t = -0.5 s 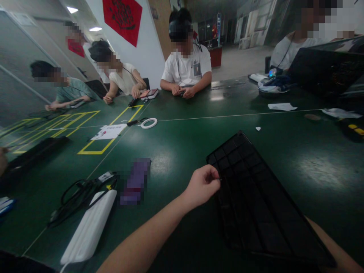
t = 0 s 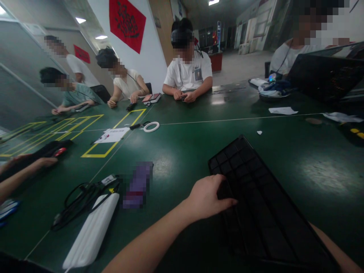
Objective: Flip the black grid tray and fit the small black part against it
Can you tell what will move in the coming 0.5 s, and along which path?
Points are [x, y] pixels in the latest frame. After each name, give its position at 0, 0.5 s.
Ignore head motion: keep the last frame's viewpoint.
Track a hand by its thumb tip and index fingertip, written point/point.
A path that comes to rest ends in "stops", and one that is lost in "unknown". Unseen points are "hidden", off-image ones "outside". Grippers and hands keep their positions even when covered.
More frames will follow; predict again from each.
black grid tray: [262, 209] [176, 140]
left hand: [237, 206]/[229, 184] [174, 144]/[167, 144]

